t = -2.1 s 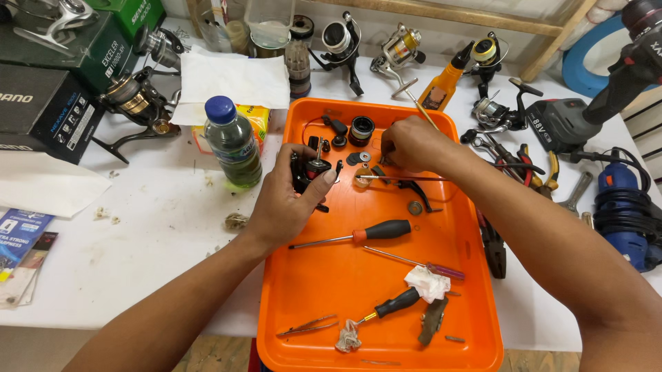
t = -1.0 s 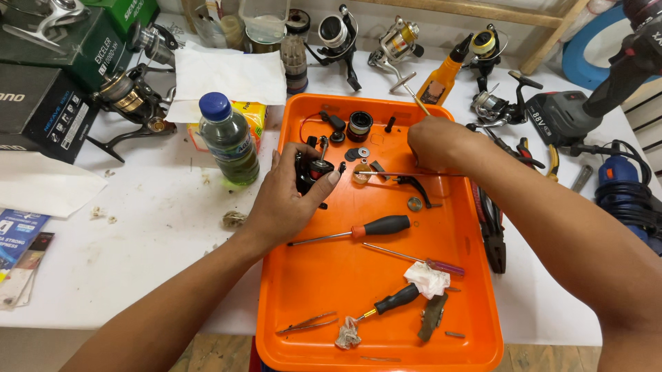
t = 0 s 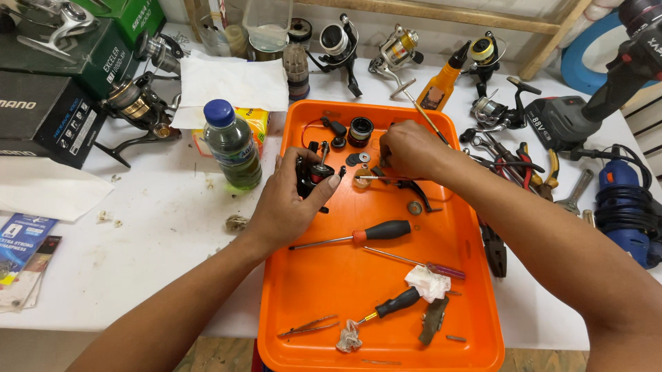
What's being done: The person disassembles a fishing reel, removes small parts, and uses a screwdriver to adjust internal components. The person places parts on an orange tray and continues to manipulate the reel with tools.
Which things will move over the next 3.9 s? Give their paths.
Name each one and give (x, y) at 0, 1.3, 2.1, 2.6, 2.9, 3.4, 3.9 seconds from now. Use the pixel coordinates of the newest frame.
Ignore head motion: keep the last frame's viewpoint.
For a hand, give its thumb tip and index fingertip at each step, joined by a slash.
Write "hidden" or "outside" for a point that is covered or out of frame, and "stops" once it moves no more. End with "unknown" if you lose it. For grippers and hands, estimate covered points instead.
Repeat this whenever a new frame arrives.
right hand: (392, 158)/(389, 159) (395, 163)/(400, 159) (433, 169)/(431, 163) (410, 142)/(417, 148) (391, 160)/(398, 160) (407, 154)/(413, 151) (432, 172)/(433, 175)

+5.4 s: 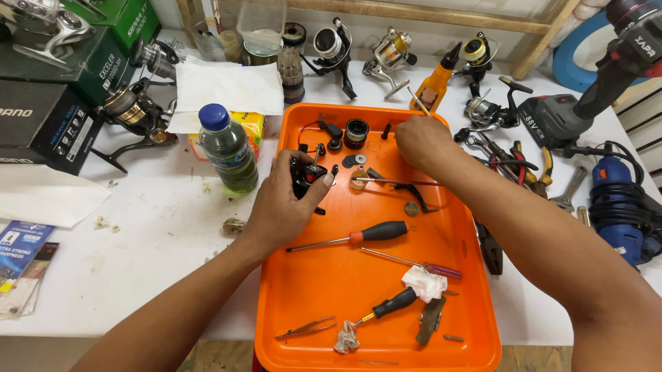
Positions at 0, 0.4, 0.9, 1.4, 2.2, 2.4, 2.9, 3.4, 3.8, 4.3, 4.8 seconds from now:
black and red fishing reel body: (309, 176) (310, 176) (309, 176) (306, 175) (339, 187) (345, 191) (346, 209) (306, 178) (316, 184) (310, 185) (323, 197)
metal tweezers: (306, 329) (306, 329) (306, 329) (306, 329) (306, 329) (306, 329) (306, 329) (306, 329) (306, 329) (289, 340) (403, 213)
small crumpled dirty tissue: hidden (407, 171) (422, 143) stops
left hand: (330, 177)/(310, 164) (332, 177)/(312, 163) (330, 177)/(310, 163) (326, 176)/(308, 159) (335, 169)/(353, 153) (338, 180)/(356, 169) (335, 195)/(360, 179) (286, 162)/(313, 139) (302, 165)/(322, 149) (298, 166)/(319, 158) (330, 203)/(332, 171)
right hand: (408, 143)/(414, 145) (409, 164)/(406, 164) (425, 142)/(422, 134) (418, 147)/(415, 145) (409, 193)/(405, 191) (411, 193)/(416, 167) (397, 195)/(388, 198) (413, 200)/(408, 192) (362, 278)/(362, 269) (300, 341)/(307, 327) (398, 224)/(402, 217)

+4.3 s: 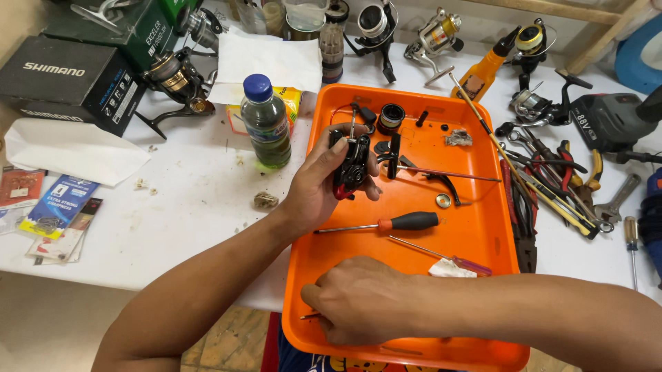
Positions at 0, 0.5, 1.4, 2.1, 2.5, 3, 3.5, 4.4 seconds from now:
black and red fishing reel body: (351, 163) (365, 176) (368, 184) (367, 178) (375, 183) (378, 186) (378, 187) (352, 170)
metal tweezers: (313, 314) (448, 200) (459, 172) (425, 173) (433, 183) (430, 188) (429, 189) (440, 171)
left hand: (342, 143)/(362, 137) (373, 182)/(376, 151) (382, 193)/(387, 156) (383, 184)/(385, 147) (398, 206)/(395, 157) (395, 212)/(391, 164) (398, 211)/(391, 165) (365, 168)/(368, 132)
right hand: (324, 317)/(332, 304) (442, 211)/(445, 204) (477, 177)/(487, 168) (445, 178)/(426, 166) (435, 192)/(431, 174) (431, 196)/(434, 184) (429, 194)/(431, 185) (451, 175)/(451, 165)

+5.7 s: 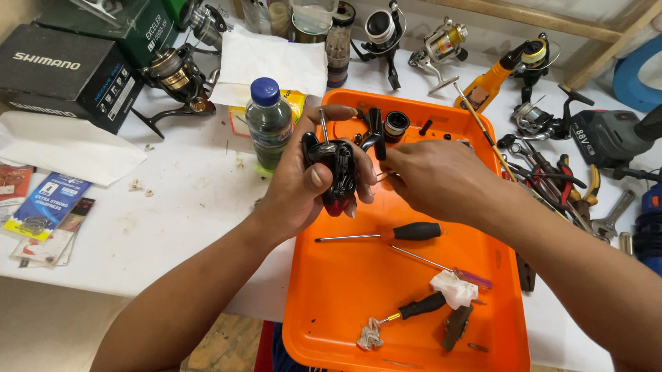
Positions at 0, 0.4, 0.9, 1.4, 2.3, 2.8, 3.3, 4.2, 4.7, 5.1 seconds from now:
black and red fishing reel body: (333, 173) (356, 192) (369, 191) (368, 201) (389, 192) (394, 188) (389, 187) (404, 205) stops
metal tweezers: (391, 175) (436, 206) (399, 264) (387, 281) stops
left hand: (319, 175)/(348, 121) (313, 179)/(376, 145) (375, 200)/(371, 163) (334, 191)/(382, 175) (408, 230)/(401, 161) (373, 171)/(407, 159) (398, 209)/(408, 155) (412, 237)/(414, 180) (410, 239)/(411, 182) (416, 239)/(407, 176)
right hand: (392, 175)/(393, 170) (436, 212)/(426, 201) (398, 268)/(396, 261) (445, 205)/(423, 210) (453, 199)/(452, 196) (462, 196)/(452, 204) (458, 199)/(449, 209) (437, 216)/(436, 211) (438, 219)/(434, 222) (440, 218)/(439, 220)

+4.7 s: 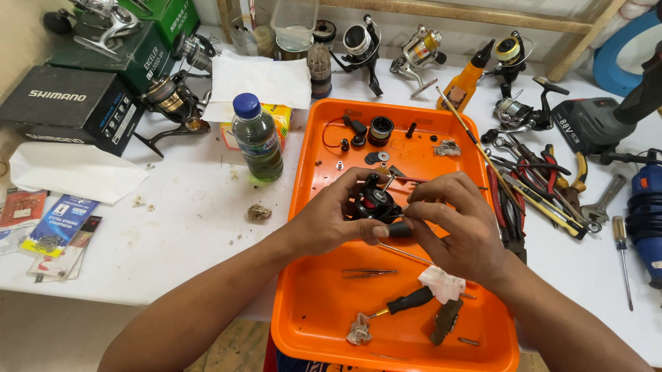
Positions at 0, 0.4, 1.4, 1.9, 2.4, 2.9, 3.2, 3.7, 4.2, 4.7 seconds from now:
black and red fishing reel body: (375, 203) (373, 201) (350, 185) (344, 177) (334, 171) (330, 171) stops
screwdriver with black and orange handle: (379, 232) (379, 232) (379, 232) (379, 232) (379, 232) (371, 232) (398, 219) (439, 208) stops
left hand: (384, 231)/(386, 179) (389, 230)/(380, 173) (367, 197)/(351, 171) (357, 186)/(354, 167) (341, 177)/(352, 159) (325, 173)/(348, 152) (320, 173)/(343, 151) (330, 176)/(339, 158) (335, 181)/(346, 161) (341, 182)/(347, 163)
right hand: (408, 210)/(402, 212) (409, 208)/(406, 210) (436, 214)/(433, 210) (414, 310)/(413, 290) (444, 188)/(436, 186) (392, 239)/(389, 226) (419, 232)/(416, 213) (455, 221)/(452, 200) (453, 222)/(447, 200) (455, 222)/(449, 205)

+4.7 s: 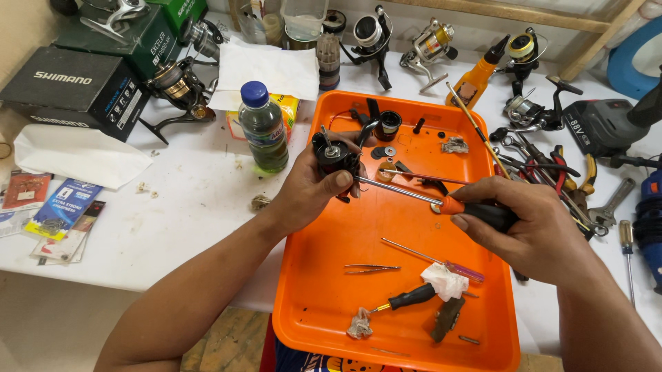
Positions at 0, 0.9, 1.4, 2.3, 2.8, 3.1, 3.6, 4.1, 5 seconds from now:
screwdriver with black and orange handle: (451, 206) (442, 204) (444, 207) (443, 207) (438, 209) (440, 200) (437, 217) (437, 217) (442, 213)
left hand: (349, 174)/(355, 156) (356, 177)/(341, 138) (354, 178)/(346, 143) (357, 176)/(343, 140) (362, 181)/(343, 151) (360, 177)/(346, 142) (349, 169)/(346, 133) (340, 161)/(352, 150) (355, 175)/(343, 153)
right hand: (462, 219)/(457, 201) (444, 217)/(437, 196) (445, 219)/(435, 197) (462, 227)/(446, 189) (444, 212)/(436, 212) (437, 203)/(442, 204) (442, 225)/(428, 214) (442, 223)/(428, 213) (439, 224)/(435, 206)

